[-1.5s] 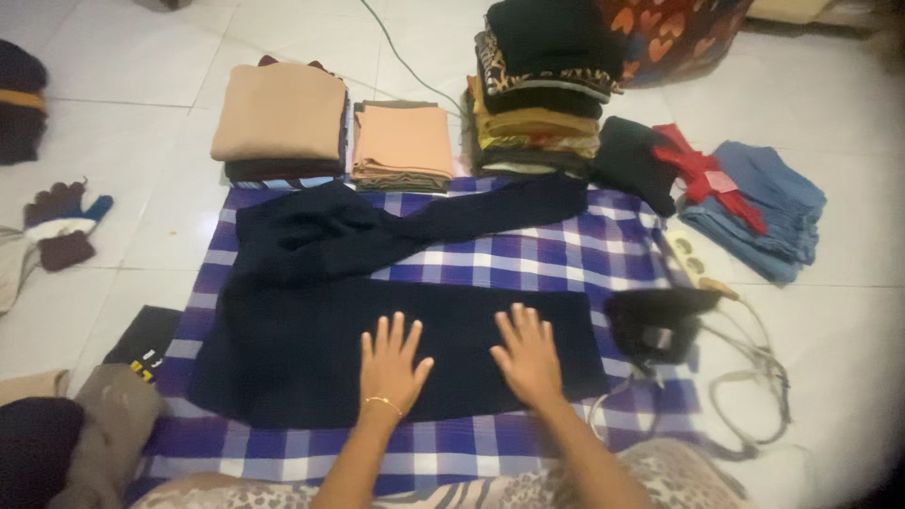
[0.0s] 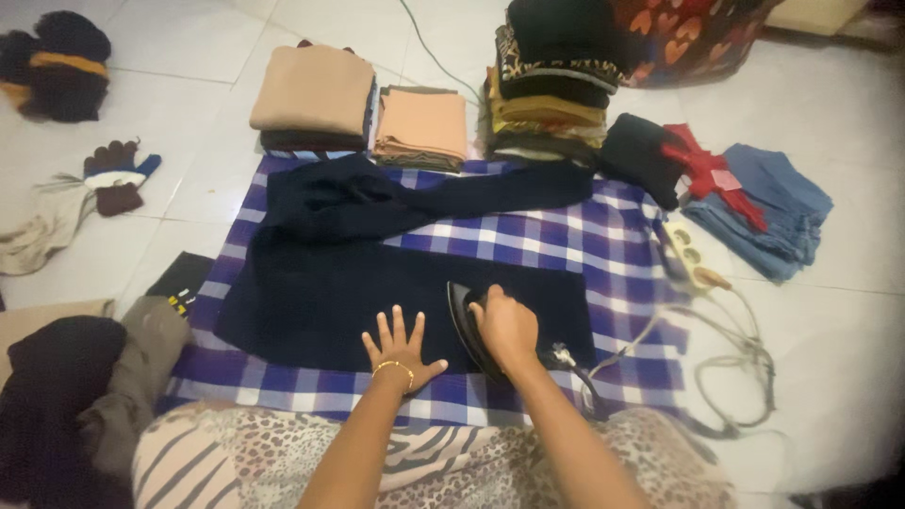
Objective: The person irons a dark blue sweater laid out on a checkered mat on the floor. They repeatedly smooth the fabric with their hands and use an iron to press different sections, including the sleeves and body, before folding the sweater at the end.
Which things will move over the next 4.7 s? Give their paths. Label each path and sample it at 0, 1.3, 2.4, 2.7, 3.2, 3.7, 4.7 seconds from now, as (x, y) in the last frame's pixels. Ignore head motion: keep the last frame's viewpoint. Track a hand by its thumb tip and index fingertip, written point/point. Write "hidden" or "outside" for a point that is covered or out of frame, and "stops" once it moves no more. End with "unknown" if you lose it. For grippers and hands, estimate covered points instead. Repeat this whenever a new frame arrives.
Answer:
black corded iron: (484, 334) (582, 326) (423, 344) (421, 323) (427, 287) (438, 282) (543, 324)
right hand: (472, 307)/(493, 306) (581, 291)/(605, 298) (411, 346)/(430, 330) (405, 315)/(427, 300) (411, 267)/(433, 259) (426, 262)/(448, 256) (533, 307)/(554, 302)

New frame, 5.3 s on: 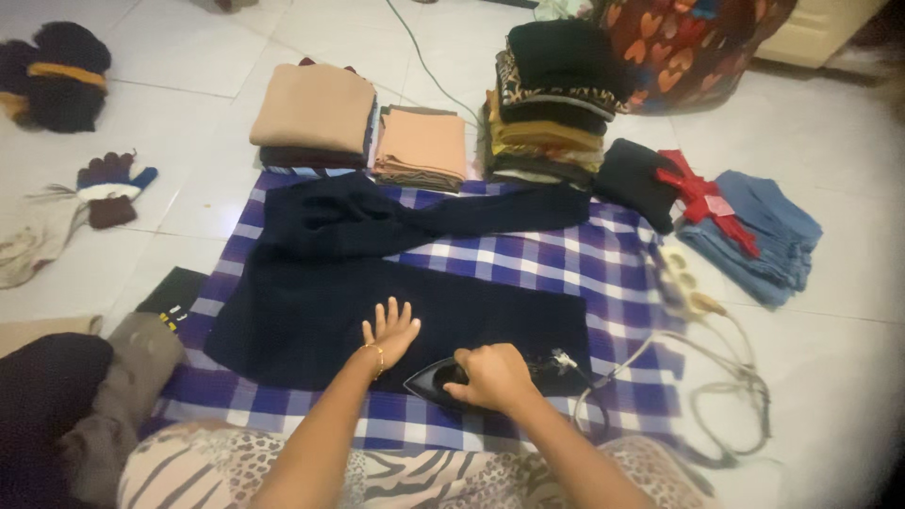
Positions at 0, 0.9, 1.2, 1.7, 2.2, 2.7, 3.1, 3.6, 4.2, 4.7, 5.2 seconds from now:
black corded iron: (460, 383) (422, 302) (420, 293) (415, 292) (438, 301) (486, 315) (537, 329) (595, 353) (666, 310) (665, 319) (653, 317)
left hand: (415, 324)/(404, 305) (392, 341)/(367, 306) (392, 342)/(369, 306) (392, 342)/(369, 306) (389, 344)/(367, 308) (390, 346)/(368, 311) (391, 346)/(369, 311) (390, 345)/(371, 309) (497, 366)/(488, 323) (522, 382)/(511, 334) (431, 392)/(456, 365)
right hand: (449, 390)/(470, 372) (408, 294)/(432, 287) (408, 286)/(431, 279) (406, 283)/(431, 278) (429, 282)/(455, 279) (478, 292)/(503, 296) (527, 306)/(555, 312) (583, 326)/(613, 333) (669, 313)/(687, 316) (656, 338)/(667, 344) (649, 340)/(674, 336)

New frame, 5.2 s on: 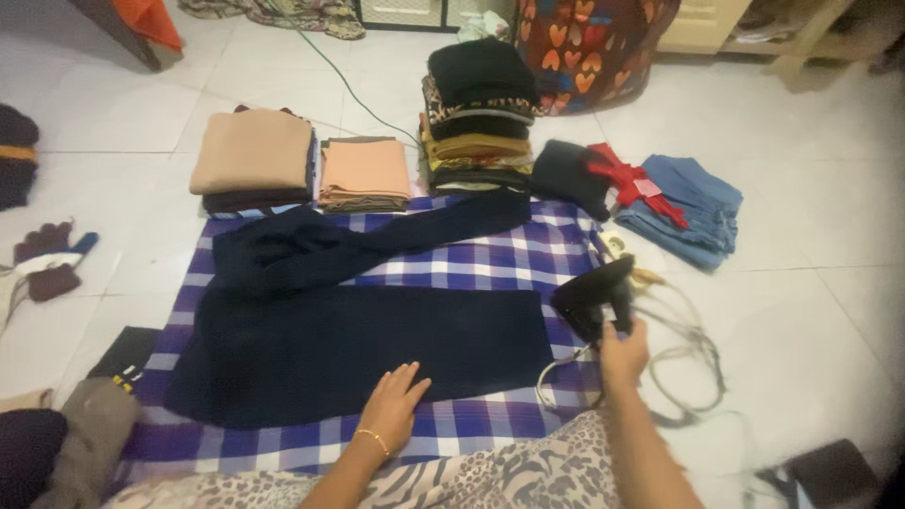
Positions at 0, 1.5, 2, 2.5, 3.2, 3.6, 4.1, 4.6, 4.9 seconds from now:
dark navy garment: (304, 311) (330, 314) (350, 300) (350, 300) (331, 224) (351, 251) (360, 321) (358, 332) (347, 321)
left hand: (405, 409)/(427, 379) (435, 378)/(435, 370) (369, 367)/(388, 366) (354, 362)/(373, 375) (129, 226)/(154, 209) (153, 285)/(179, 270) (210, 411)/(184, 400) (220, 392)/(184, 393) (245, 377)/(206, 339)
right hand: (608, 323)/(630, 315) (477, 320)/(463, 333) (538, 328)/(526, 337) (509, 325)/(491, 346) (532, 158)/(508, 160) (555, 211)/(526, 211) (558, 340)/(545, 345) (502, 363)/(526, 329) (573, 347)/(605, 344)

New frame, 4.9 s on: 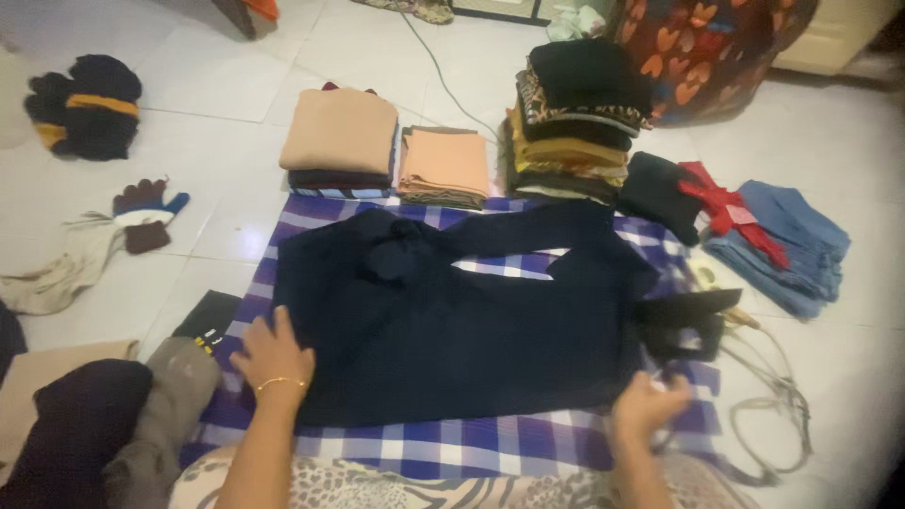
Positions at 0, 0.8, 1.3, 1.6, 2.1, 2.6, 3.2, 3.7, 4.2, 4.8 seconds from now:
black corded iron: (684, 325) (636, 305) (511, 355) (508, 336) (505, 311) (539, 331) (555, 342) (553, 298) (589, 350) (528, 360)
left hand: (311, 354)/(278, 311) (460, 374)/(444, 336) (467, 367)/(455, 326) (468, 366)/(456, 325) (468, 367)/(456, 325) (471, 367)/(456, 328) (472, 366)/(457, 328) (470, 364)/(455, 325) (469, 365)/(454, 326) (440, 357)/(414, 323)
right hand: (644, 374)/(681, 376) (638, 299)/(659, 302) (508, 332)/(529, 337) (503, 308)/(523, 314) (499, 279)/(520, 283) (535, 299)/(556, 305) (552, 309)/(573, 316) (548, 268)/(567, 273) (587, 318)/(609, 325) (514, 354)/(534, 341)

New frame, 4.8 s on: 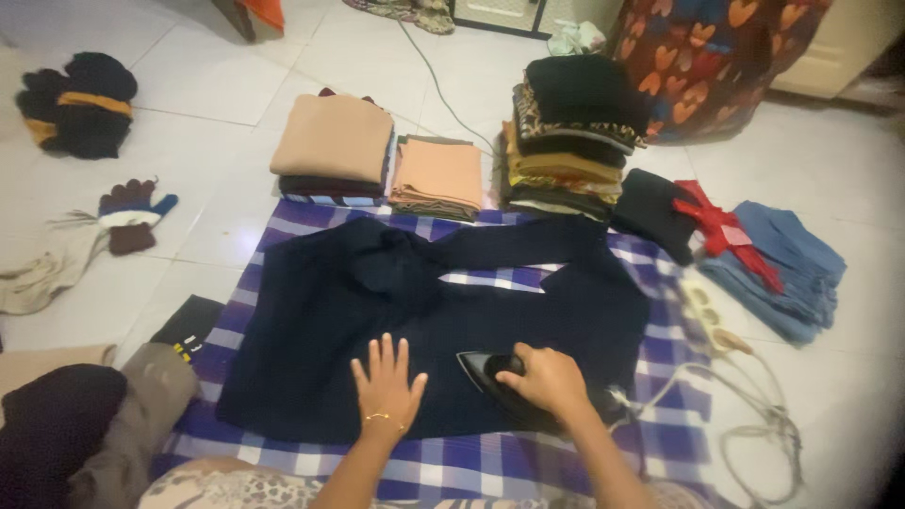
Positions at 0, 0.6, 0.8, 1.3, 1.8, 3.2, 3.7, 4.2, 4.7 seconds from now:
black corded iron: (512, 385) (449, 329) (452, 322) (515, 339) (571, 375) (392, 333) (379, 333) (335, 335) (335, 411)
left hand: (423, 376)/(399, 340) (403, 373)/(374, 335) (406, 378)/(375, 334) (408, 380)/(376, 333) (392, 428)/(377, 349) (295, 351)/(274, 332) (270, 327)/(247, 328) (268, 351)/(243, 351) (255, 353)/(240, 357)
right hand: (498, 377)/(519, 365) (434, 309)/(458, 302) (439, 301)/(463, 295) (507, 308)/(536, 307) (561, 354)/(586, 354) (372, 320)/(396, 306) (359, 328)/(384, 309) (307, 328)/(334, 312) (319, 425)/(345, 398)

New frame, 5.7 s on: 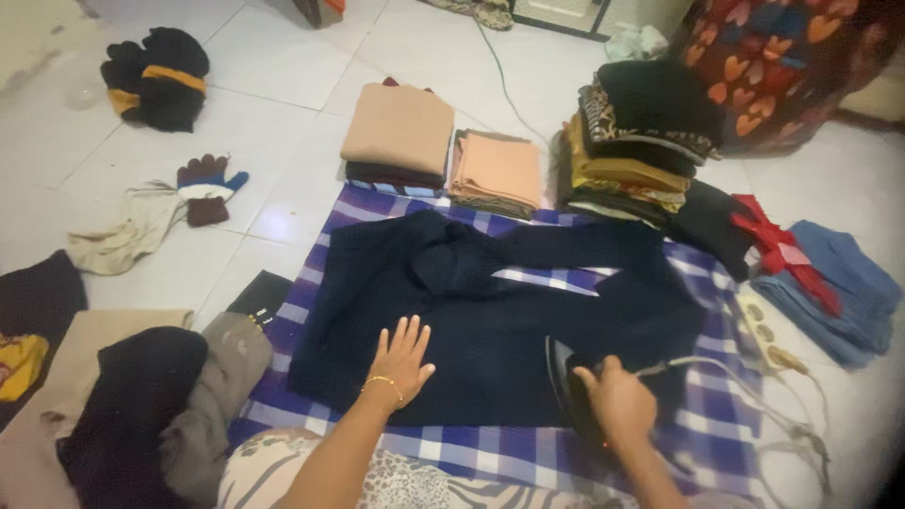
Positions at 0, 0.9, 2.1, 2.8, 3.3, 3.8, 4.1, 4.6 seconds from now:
dark navy garment: (467, 325) (467, 325) (467, 325) (467, 325) (449, 338) (438, 327) (430, 326) (426, 332)
black corded iron: (583, 390) (610, 343) (700, 437) (754, 412) (751, 413) (768, 419) stops
left hand: (432, 367)/(426, 326) (534, 382)/(513, 338) (538, 442)/(524, 393) (598, 466)/(597, 434) (570, 437)/(574, 437) (522, 365)/(521, 333) (499, 338)/(493, 314) (476, 348)/(476, 338)
right hand: (577, 369)/(607, 375) (604, 310)/(631, 319) (696, 420)/(714, 405) (752, 429)/(759, 434) (743, 440)/(773, 438) (761, 459)/(791, 461) (687, 439)/(689, 412) (578, 391)/(576, 384)

